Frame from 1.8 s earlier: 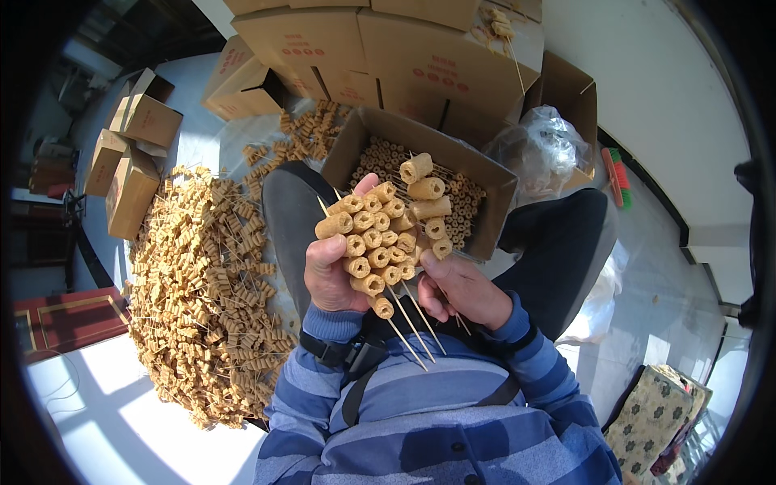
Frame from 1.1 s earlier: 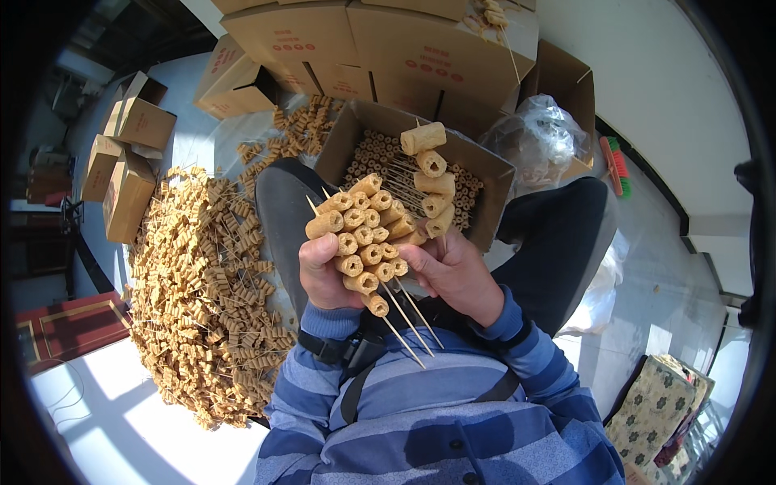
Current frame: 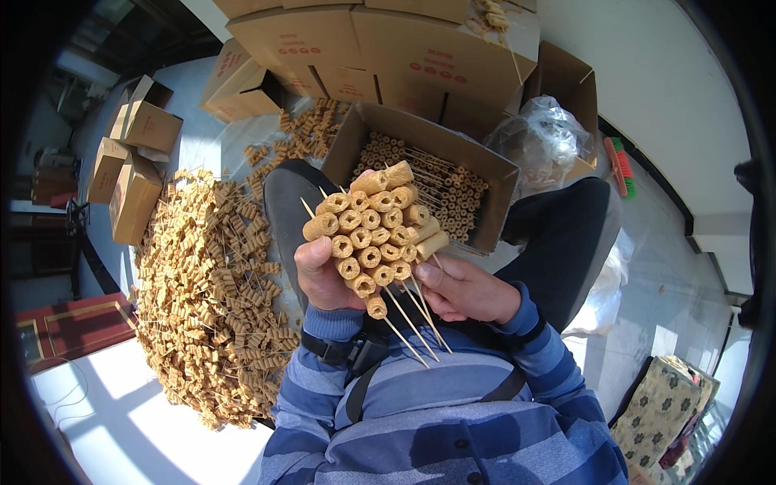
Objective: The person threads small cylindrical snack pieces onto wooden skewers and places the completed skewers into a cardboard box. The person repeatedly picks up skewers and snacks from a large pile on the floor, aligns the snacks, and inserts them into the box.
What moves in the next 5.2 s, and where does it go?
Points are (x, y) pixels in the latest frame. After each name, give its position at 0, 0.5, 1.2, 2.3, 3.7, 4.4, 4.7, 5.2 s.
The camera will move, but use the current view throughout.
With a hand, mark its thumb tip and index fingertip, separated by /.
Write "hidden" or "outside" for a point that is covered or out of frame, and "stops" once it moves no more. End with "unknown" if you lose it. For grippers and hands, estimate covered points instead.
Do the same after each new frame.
bundle of snack skewers: (367, 236) (364, 234) (370, 237) (366, 231) (367, 229) (441, 125) (422, 199) (417, 220)
left hand: (321, 244)/(370, 177) (315, 241)/(380, 175) (311, 240)/(376, 181) (327, 238)/(370, 169) (325, 235)/(371, 188) (440, 169)/(439, 92) (405, 213)/(434, 180) (399, 235)/(420, 205)
right hand: (418, 264)/(403, 283) (413, 272)/(409, 290) (426, 182)/(411, 164) (390, 243)/(401, 175) (363, 293)/(407, 183) (558, 162)/(524, 155) (472, 186)/(470, 185) (424, 188)/(426, 203)

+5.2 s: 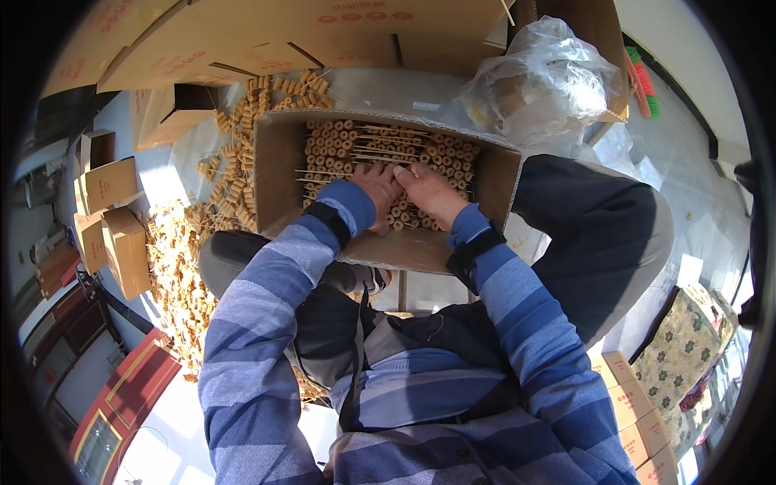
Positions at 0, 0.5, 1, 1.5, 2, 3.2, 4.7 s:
bundle of snack skewers: (398, 206) (391, 203) (383, 211) stops
left hand: (381, 230)/(398, 183) (368, 202)/(384, 174) (353, 198)/(339, 149) (407, 338)/(414, 316) (421, 296)/(418, 285) (419, 293)/(418, 276) (422, 352)/(417, 313)
right hand: (396, 169)/(404, 181) (409, 185)/(412, 181) (415, 168)/(424, 153) (449, 347)/(441, 336) (454, 346)/(454, 333) (434, 323)/(440, 314) (431, 333)/(434, 322)

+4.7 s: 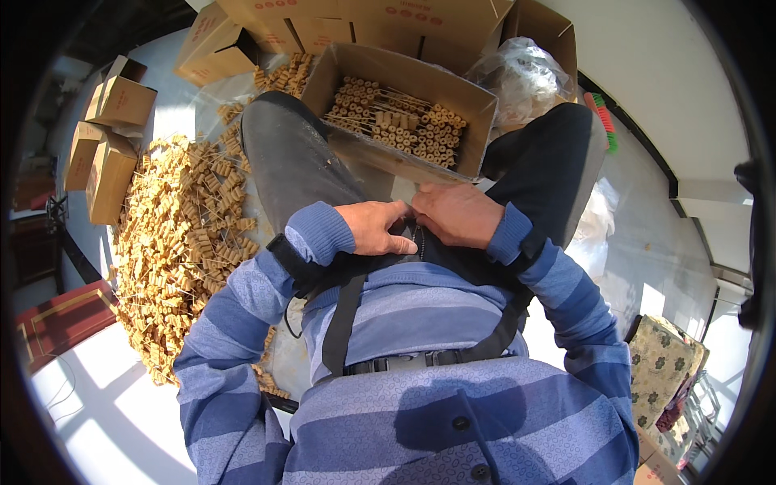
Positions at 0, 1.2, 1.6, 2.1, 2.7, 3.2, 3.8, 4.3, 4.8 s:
left hand: (413, 240)/(407, 217) (401, 223)/(414, 216) (402, 230)/(420, 226) (422, 218)/(423, 213) (421, 223)/(420, 212) (394, 275)/(399, 260) (401, 264)/(411, 245) (413, 286)/(415, 261) (401, 226)/(398, 230)
right hand: (423, 219)/(426, 213) (422, 224)/(427, 217) (425, 223)/(430, 217) (436, 252)/(440, 246) (439, 268)/(435, 250) (451, 284)/(447, 268) (446, 255)/(444, 261) (440, 246)/(443, 241) (428, 217)/(435, 212)

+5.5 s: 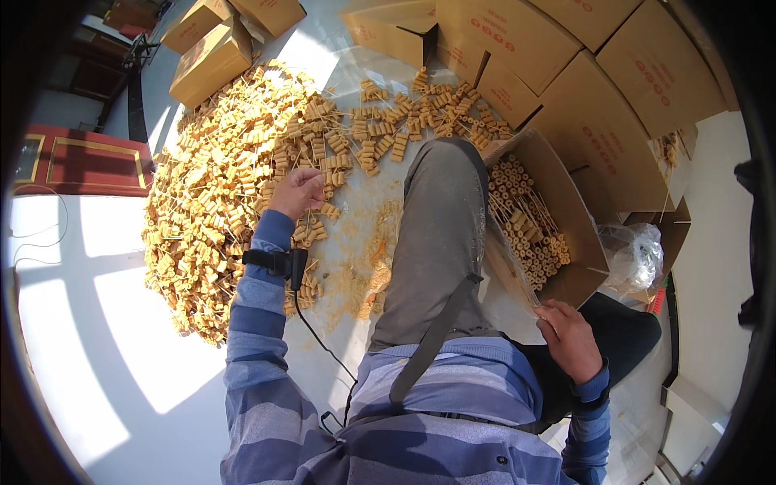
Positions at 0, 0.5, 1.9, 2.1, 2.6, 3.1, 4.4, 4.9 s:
small bunch of snack skewers: hidden hidden hidden hidden hidden hidden (462, 26) (512, 125)
left hand: (325, 176)/(324, 173) (387, 151)/(377, 139) (362, 176)/(358, 176) (398, 165)/(392, 167) (390, 159)/(389, 160) (393, 145)/(397, 132) (459, 81)/(483, 98) (522, 205)/(511, 176)
right hand: (541, 326)/(540, 313) (508, 305)/(501, 297) (515, 296)/(506, 300) (517, 297)/(508, 299) (519, 301)/(508, 300) (518, 302)/(507, 302) (494, 173)/(491, 161) (497, 263)/(490, 269)

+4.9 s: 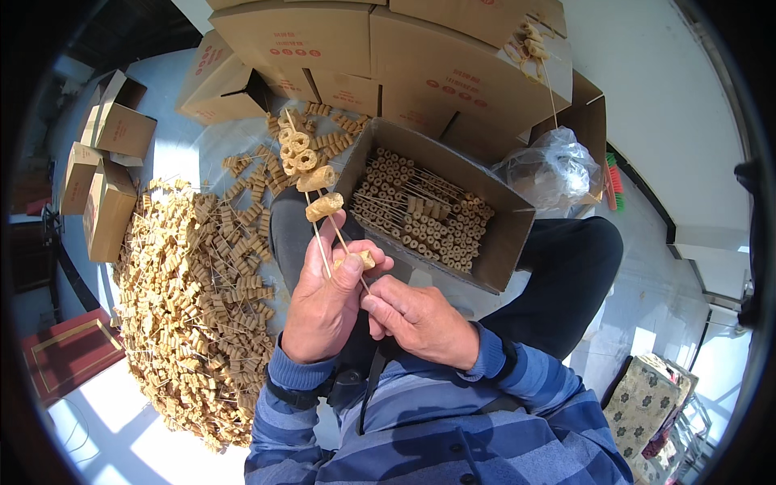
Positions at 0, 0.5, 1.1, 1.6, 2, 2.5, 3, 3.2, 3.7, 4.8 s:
small bunch of snack skewers: (307, 167) (350, 164) (438, 173) (438, 183) (511, 169) (446, 174) (438, 189) (436, 198) (433, 207) (426, 212)
single snack skewer: (327, 170) (327, 170) (327, 170) (327, 170) (327, 170) (327, 170) (327, 170) (327, 170) (327, 170) (307, 213)
left hand: (347, 252)/(342, 212) (327, 245)/(355, 227) (410, 269)/(416, 252) (420, 283)/(429, 264) (262, 232)/(270, 219) (315, 225)/(307, 214) (337, 227)/(319, 208) (305, 226)/(300, 223) (305, 210)/(299, 213) (300, 213)/(294, 212)
right hand: (370, 304)/(371, 309) (391, 328)/(383, 329) (402, 301)/(400, 296) (419, 263)/(400, 266) (488, 231)/(463, 238) (445, 228)/(437, 249) (434, 238)/(426, 258) (433, 245)/(426, 266) (430, 255)/(427, 276) (418, 261)/(420, 281)

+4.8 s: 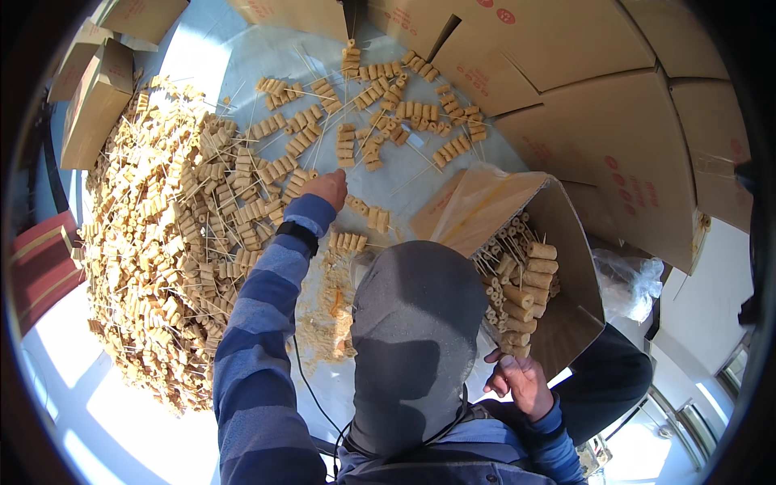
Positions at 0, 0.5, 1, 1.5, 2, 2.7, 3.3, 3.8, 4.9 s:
small bunch of snack skewers: (527, 298) (594, 346) (620, 393) (545, 430) (529, 430) (485, 438) (566, 398) (568, 410) (544, 439)
single snack skewer: (370, 215) outside outside outside outside outside outside outside (502, 481)
single snack skewer: hidden (95, 314) (520, 434) (510, 437) (496, 447) hidden hidden hidden hidden
left hand: (343, 187)/(336, 182) (241, 329)/(251, 341) (521, 462)/(496, 464) (494, 469)/(478, 474) (487, 470)/(482, 464) (487, 468)/(489, 461) outside/(495, 431) outside/(526, 450) outside/(533, 423)
right hand: (503, 356)/(488, 365) (541, 387)/(500, 400) (557, 447)/(515, 434) (500, 475)/(481, 462) (498, 467)/(482, 456) (501, 460)/(505, 447) (539, 434)/(531, 427) (548, 442)/(528, 440) (523, 460)/(491, 465)

